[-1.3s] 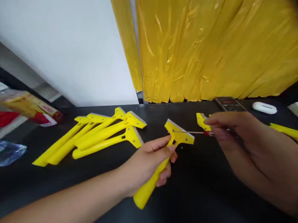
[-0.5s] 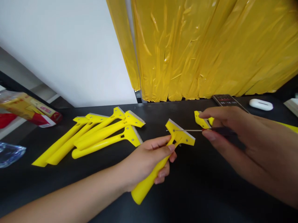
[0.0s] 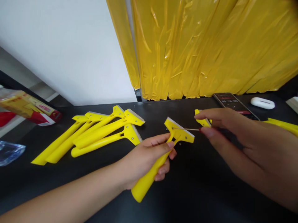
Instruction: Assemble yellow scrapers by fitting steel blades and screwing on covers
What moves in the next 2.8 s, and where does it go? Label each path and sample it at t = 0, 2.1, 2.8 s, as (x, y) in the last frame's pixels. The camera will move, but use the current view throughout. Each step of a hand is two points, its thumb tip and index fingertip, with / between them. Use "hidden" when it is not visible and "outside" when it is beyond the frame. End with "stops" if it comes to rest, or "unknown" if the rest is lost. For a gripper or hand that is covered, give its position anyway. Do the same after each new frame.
yellow scraper with steel blade: (160, 159) (161, 142) (163, 136)
left hand: (176, 142)/(172, 147) (167, 144)/(171, 131) (156, 144)/(162, 127)
right hand: (208, 134)/(197, 123) (203, 123)/(200, 133) (178, 142)/(187, 149)

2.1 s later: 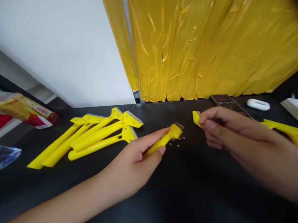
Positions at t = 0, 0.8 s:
yellow scraper with steel blade: (159, 144) (161, 138)
left hand: (166, 146)/(170, 133) (155, 146)/(161, 129)
right hand: (200, 125)/(198, 135) (176, 145)/(186, 151)

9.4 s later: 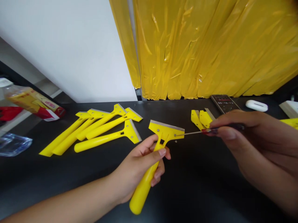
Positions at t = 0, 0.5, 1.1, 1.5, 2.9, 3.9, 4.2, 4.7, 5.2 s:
red-handled screwdriver: (210, 131) (209, 128) (201, 138) (201, 134) (204, 133) (199, 135) (198, 133) (199, 141) (199, 134)
left hand: (168, 148)/(163, 150) (168, 149)/(164, 154) (170, 147)/(165, 152) (171, 148)/(167, 152) (164, 141)/(165, 150) (168, 145)/(169, 150) (169, 146)/(169, 152) (173, 148)/(169, 157) (172, 146)/(169, 152)
right hand: (213, 132)/(209, 125) (215, 127)/(211, 119) (200, 140)/(216, 152) (205, 140)/(198, 132) (201, 137)/(199, 124) (204, 139)/(201, 135) (200, 136)/(197, 132) (206, 147)/(193, 149) (200, 140)/(192, 125)

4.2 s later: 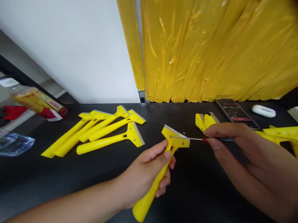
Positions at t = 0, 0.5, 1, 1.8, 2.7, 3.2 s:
red-handled screwdriver: (207, 140) (208, 149) (207, 140) (208, 140) (202, 138) (228, 131)
yellow scraper with steel blade: (159, 171) (162, 173) (160, 170) (162, 170) (160, 169) (153, 164)
left hand: (174, 151)/(174, 158) (179, 154)/(174, 163) (177, 151)/(174, 157) (179, 152)/(175, 158) (175, 150)/(173, 152) (169, 146)/(169, 146)
right hand: (209, 143)/(205, 139) (216, 156)/(202, 157) (208, 147)/(200, 131) (208, 144)/(203, 128) (205, 148)/(194, 140) (228, 126)/(225, 120)

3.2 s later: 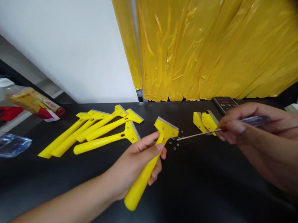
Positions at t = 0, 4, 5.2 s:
red-handled screwdriver: (223, 129) (207, 138) (204, 138)
yellow scraper with steel blade: (109, 139) (150, 150) (148, 163)
left hand: (166, 144)/(166, 145) (163, 148)/(159, 142) (165, 150)/(163, 151)
right hand: (224, 124)/(221, 118) (213, 144)/(210, 134) (199, 137)/(217, 146)

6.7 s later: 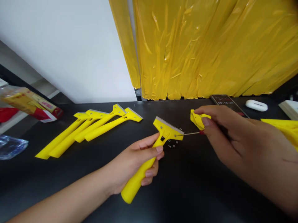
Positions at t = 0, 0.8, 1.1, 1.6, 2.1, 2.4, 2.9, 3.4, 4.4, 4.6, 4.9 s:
red-handled screwdriver: (202, 133) (200, 134) (203, 130) (199, 137) (195, 135) (193, 133) (194, 134) (196, 135) (212, 120) (215, 116) hidden
yellow scraper with steel blade: (149, 160) (149, 161) (150, 163) (153, 166) (152, 164) (152, 164) (152, 165) (152, 165) (150, 163) (149, 162) (152, 146)
left hand: (166, 147)/(163, 145) (166, 147)/(163, 144) (167, 151)/(167, 148) (172, 159)/(175, 150) (170, 155)/(173, 151) (171, 156)/(175, 149) (170, 155)/(173, 150) (171, 156)/(175, 150) (169, 155)/(172, 147) (166, 151)/(169, 144) (159, 149)/(165, 132)
right hand: (202, 126)/(196, 115) (202, 135)/(193, 127) (211, 131)/(203, 124) (199, 133)/(196, 135) (197, 140)/(189, 130) (194, 135)/(189, 133) (198, 138)/(191, 136) (199, 137)/(193, 130) unknown

